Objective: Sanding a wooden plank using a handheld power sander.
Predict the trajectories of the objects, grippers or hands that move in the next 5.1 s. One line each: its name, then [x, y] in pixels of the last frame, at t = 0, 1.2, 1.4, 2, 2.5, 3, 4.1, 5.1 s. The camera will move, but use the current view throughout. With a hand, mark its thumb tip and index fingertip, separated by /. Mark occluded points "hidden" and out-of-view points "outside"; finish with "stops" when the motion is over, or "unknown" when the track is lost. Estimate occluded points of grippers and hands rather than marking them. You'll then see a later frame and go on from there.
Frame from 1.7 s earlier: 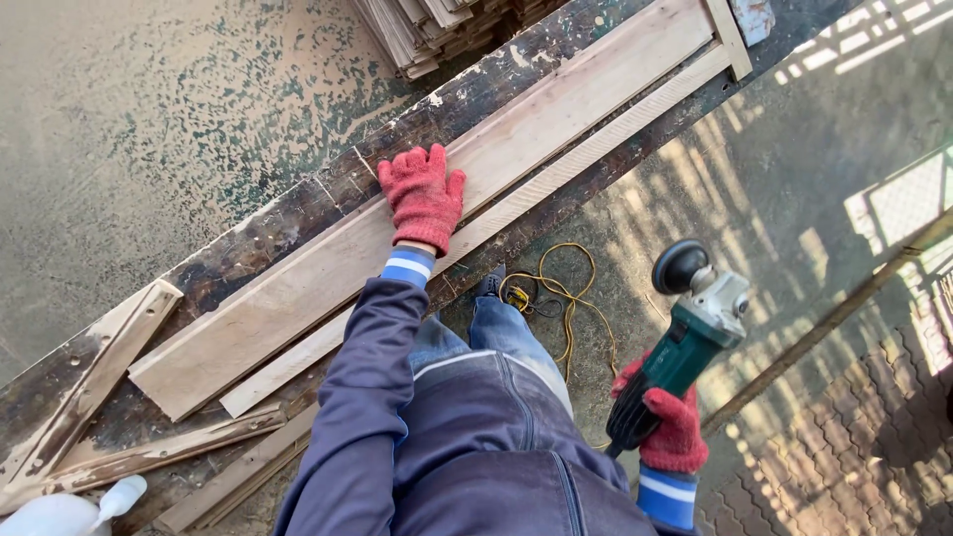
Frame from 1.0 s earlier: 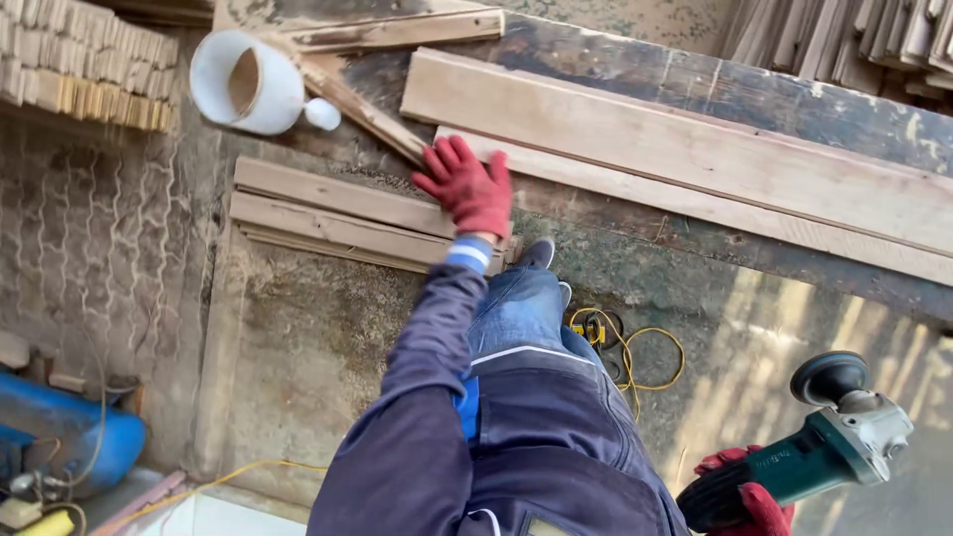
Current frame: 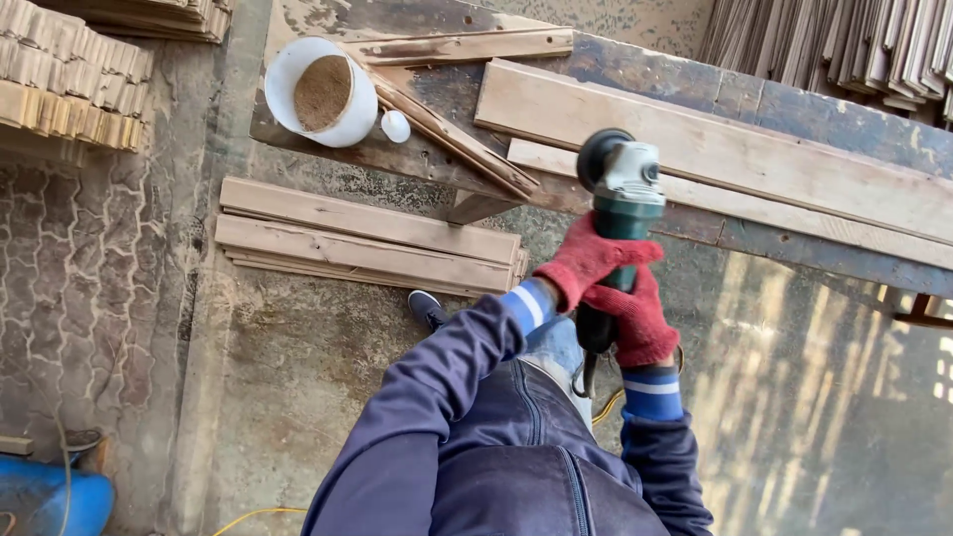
green and silver handheld power sander: [621, 223] [617, 161] [590, 148] [522, 120] [534, 112] [523, 109] [705, 162] [531, 135]
left hand: [665, 254]/[644, 225] [657, 181]/[631, 167] [632, 166]/[606, 154] [568, 129]/[544, 125] [574, 129]/[556, 124] [562, 124]/[546, 119] [738, 200]/[707, 184] [567, 157]/[550, 141]
right hand: [580, 296]/[604, 266] [594, 212]/[605, 209] [570, 200]/[583, 196] [507, 177]/[522, 172] [516, 174]/[528, 165] [515, 170]/[525, 159] [673, 205]/[682, 211] [519, 200]/[531, 188]

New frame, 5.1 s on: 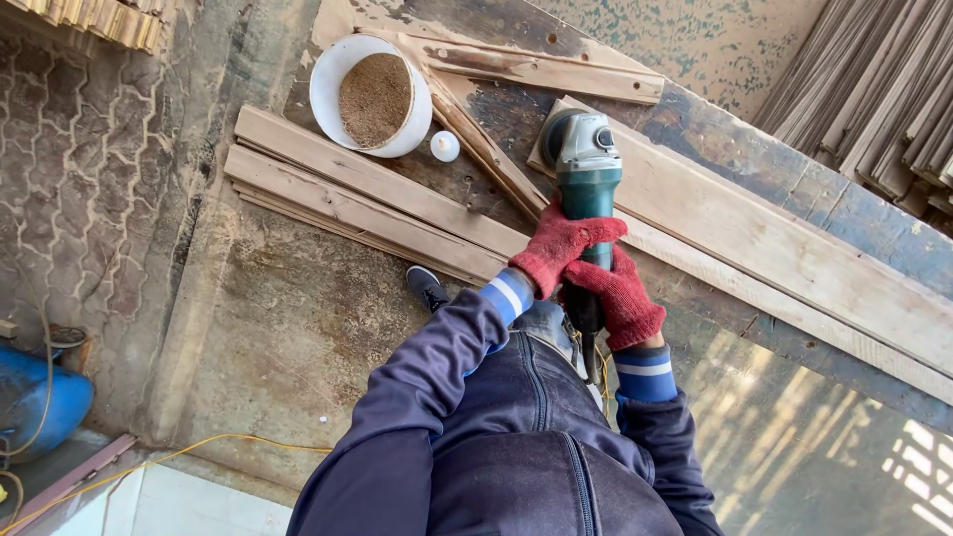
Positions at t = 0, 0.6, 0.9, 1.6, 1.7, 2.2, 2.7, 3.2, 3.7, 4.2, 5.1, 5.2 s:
green and silver handheld power sander: [587, 199] [707, 271] [662, 244] [613, 218] [607, 217] [641, 226] [600, 216] [655, 250] [650, 247] [650, 229] [715, 240] [682, 219]
left hand: [618, 233]/[603, 203] [721, 314]/[700, 275] [688, 284]/[667, 250] [647, 249]/[625, 219] [644, 248]/[623, 219] [677, 258]/[654, 228] [640, 249]/[620, 223] [689, 286]/[670, 253] [676, 272]/[660, 248] [682, 259]/[662, 233] [741, 269]/[715, 247] [715, 245]/[689, 226]
right hand: [557, 272]/[572, 254] [660, 321]/[669, 319] [621, 302]/[633, 296] [566, 282]/[581, 273] [563, 283]/[579, 271] [599, 289]/[613, 275] [570, 290]/[583, 269] [611, 307]/[623, 296] [608, 313]/[623, 299] [609, 294]/[623, 281] [678, 307]/[687, 294] [651, 289]/[659, 272]

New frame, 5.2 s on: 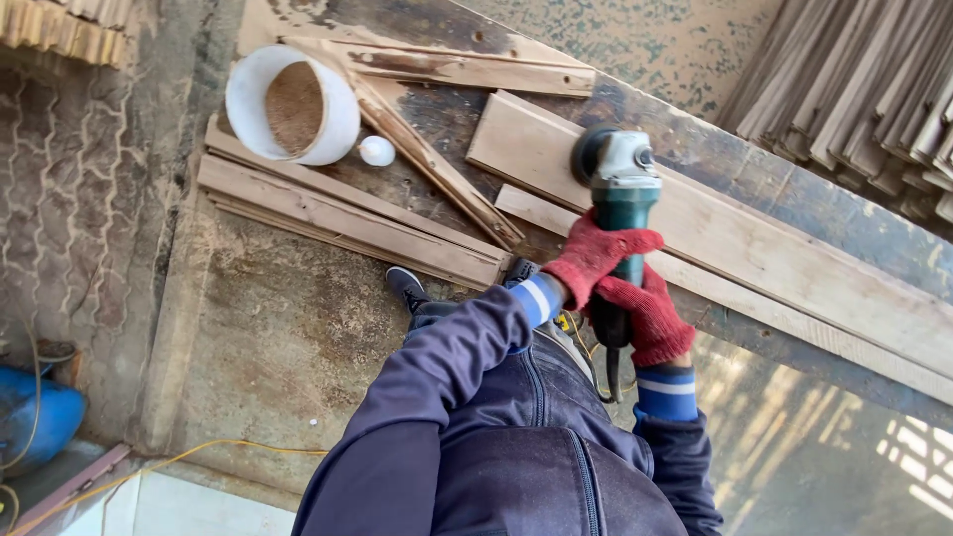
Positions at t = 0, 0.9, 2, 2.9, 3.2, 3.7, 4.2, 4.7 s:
green and silver handheld power sander: [619, 214] [529, 207] [693, 271] [512, 195] [517, 206] [602, 258] [531, 229] [675, 281]
left hand: [655, 239]/[633, 220] [566, 226]/[555, 206] [712, 304]/[696, 272] [559, 215]/[542, 198] [557, 225]/[542, 210] [636, 285]/[620, 262] [568, 260]/[563, 251] [705, 309]/[685, 285]
right hand: [585, 288]/[598, 269] [519, 279]/[531, 256] [640, 328]/[651, 320] [476, 276]/[497, 256] [491, 288]/[508, 263] [559, 323]/[576, 305] [514, 299]/[531, 282] [627, 342]/[641, 325]

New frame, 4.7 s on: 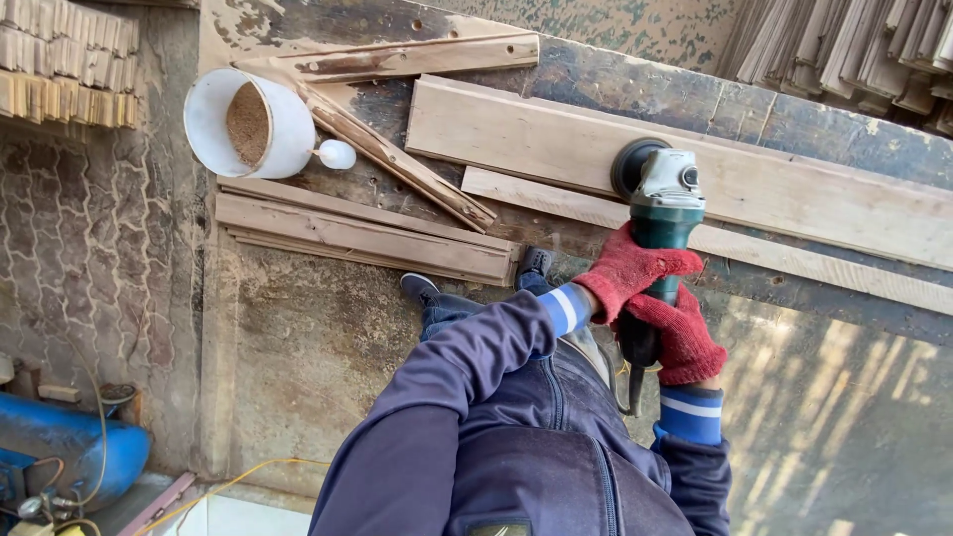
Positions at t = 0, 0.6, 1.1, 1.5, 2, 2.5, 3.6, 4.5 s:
green and silver handheld power sander: [658, 232] [500, 192] [700, 211] [670, 205] [596, 201] [746, 236] [652, 187] [764, 220]
left hand: [694, 257]/[673, 236] [549, 194]/[533, 194] [736, 245]/[706, 219] [707, 229]/[683, 208] [639, 212]/[618, 212] [785, 253]/[750, 230] [696, 202]/[664, 193] [794, 238]/[761, 222]
right hand: [613, 303]/[629, 284] [501, 274]/[515, 244] [655, 282]/[664, 267] [634, 283]/[647, 259] [586, 279]/[598, 257] [723, 318]/[728, 298] [656, 270]/[659, 248] [744, 300]/[749, 281]

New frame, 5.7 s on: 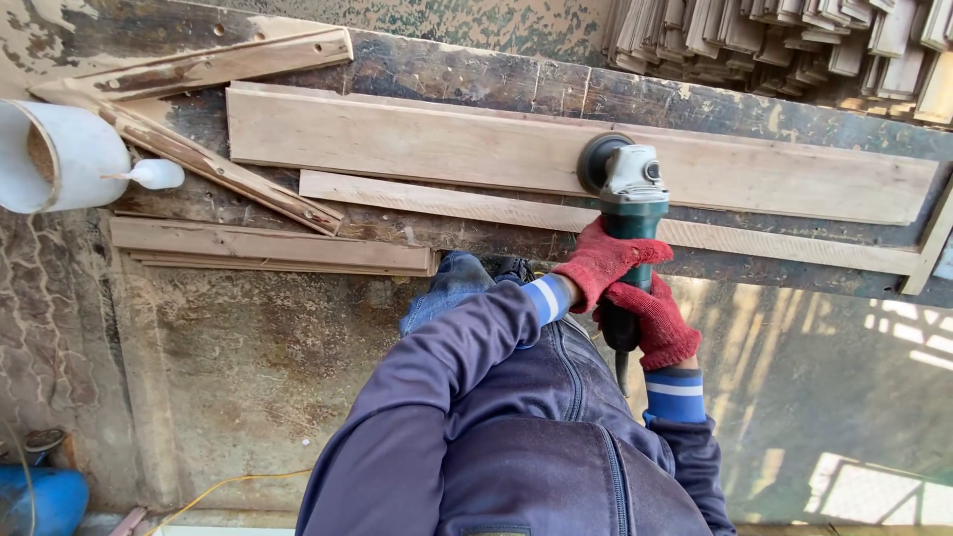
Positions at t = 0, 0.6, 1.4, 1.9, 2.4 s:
green and silver handheld power sander: [630, 226] [486, 183] [658, 219] [571, 190] [460, 196]
left hand: [657, 245]/[633, 222] [536, 189]/[514, 179] [680, 245]/[661, 217] [611, 205]/[589, 188] [495, 210]/[485, 193]
right hand: [591, 292]/[604, 276] [487, 266]/[497, 241] [617, 282]/[628, 274] [553, 264]/[564, 248] [472, 275]/[482, 248]

